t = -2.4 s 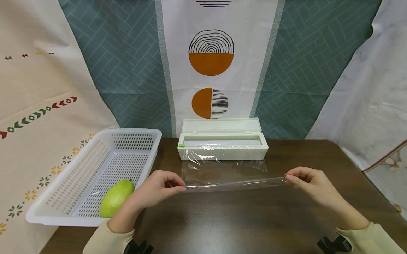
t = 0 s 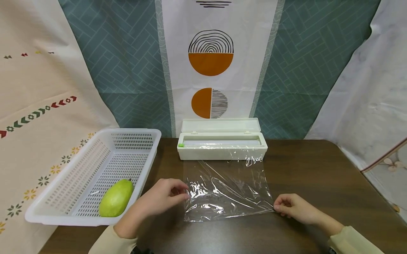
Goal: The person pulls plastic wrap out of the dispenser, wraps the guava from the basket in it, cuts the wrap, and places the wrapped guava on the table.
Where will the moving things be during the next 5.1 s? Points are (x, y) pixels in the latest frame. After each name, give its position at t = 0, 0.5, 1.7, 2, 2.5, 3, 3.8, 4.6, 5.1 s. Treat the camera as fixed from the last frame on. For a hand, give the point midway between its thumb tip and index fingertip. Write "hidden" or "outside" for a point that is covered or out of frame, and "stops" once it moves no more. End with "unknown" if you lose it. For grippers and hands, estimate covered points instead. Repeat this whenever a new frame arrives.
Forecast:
left hand: (187, 195) (180, 186) (159, 178) (154, 176) (145, 173) (136, 169) (122, 170) (120, 182) (119, 188)

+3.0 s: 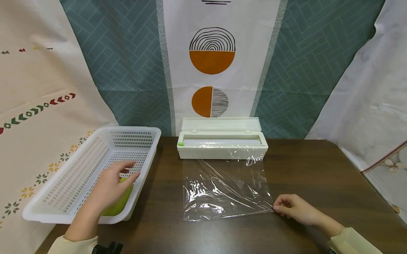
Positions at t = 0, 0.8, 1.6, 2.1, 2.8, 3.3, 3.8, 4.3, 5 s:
green guava: (118, 202) (118, 202) (116, 197) (116, 197) (116, 196) (116, 193) (114, 187) (116, 180) (122, 174)
left hand: (135, 168) (121, 169) (119, 181) (118, 187) (117, 186) (114, 183) (111, 177) (115, 171) (122, 165)

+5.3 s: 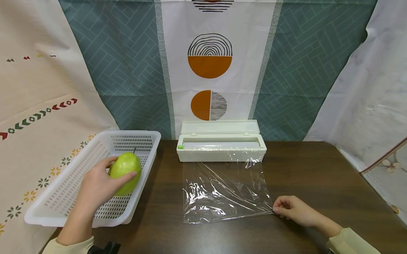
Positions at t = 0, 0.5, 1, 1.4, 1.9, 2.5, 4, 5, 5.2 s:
green guava: (125, 174) (130, 171) (137, 168) (145, 168) (155, 168) (165, 169) (187, 171) (200, 173) (203, 173)
left hand: (125, 165) (130, 162) (135, 161) (145, 160) (155, 161) (164, 163) (187, 166) (202, 169) (204, 170)

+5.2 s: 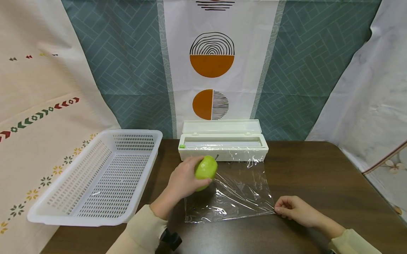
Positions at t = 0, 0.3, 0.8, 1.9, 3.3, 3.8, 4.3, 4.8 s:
green guava: (205, 172) (209, 172) (215, 173) (231, 175) stops
left hand: (206, 169) (210, 171) (216, 173) (231, 176) (231, 179) (223, 180) (212, 182) (205, 192)

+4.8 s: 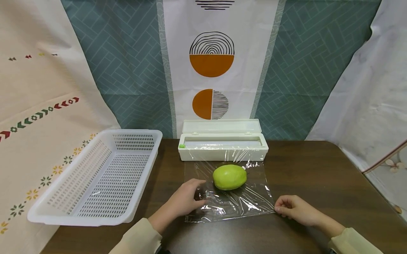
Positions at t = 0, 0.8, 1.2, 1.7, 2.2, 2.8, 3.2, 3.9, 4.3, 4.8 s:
clear plastic wrap sheet: (227, 191) (227, 191) (228, 191) (228, 191) (227, 185) (227, 175) (227, 174) (225, 173) stops
left hand: (205, 192) (193, 222) (188, 220) (187, 217) (184, 205) (184, 186) (186, 179) (187, 176) (187, 175) (193, 172)
right hand: (275, 211) (274, 211) (274, 210) (278, 212) (277, 196) (270, 177) (266, 171) (233, 171) (228, 171) (226, 170)

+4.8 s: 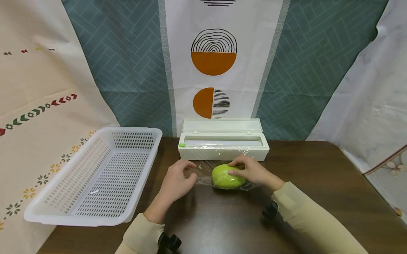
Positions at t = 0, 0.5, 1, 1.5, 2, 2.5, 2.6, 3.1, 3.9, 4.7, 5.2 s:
clear plastic wrap sheet: (225, 174) (226, 169) (227, 168) (228, 168) (226, 164) (229, 161) (229, 161) (229, 162) (229, 167) (229, 174) (231, 181)
green guava: (228, 177) (230, 176) (230, 175) (229, 172) (227, 168) (229, 164) (229, 164) (230, 166) (231, 174) (232, 183) (234, 194)
left hand: (194, 172) (225, 184) (227, 181) (225, 175) (224, 170) (223, 165) (223, 165) (225, 166) (226, 176) (228, 186) (229, 198)
right hand: (227, 170) (227, 168) (228, 165) (229, 175) (226, 169) (227, 164) (227, 165) (227, 168) (228, 177) (230, 185) (232, 197)

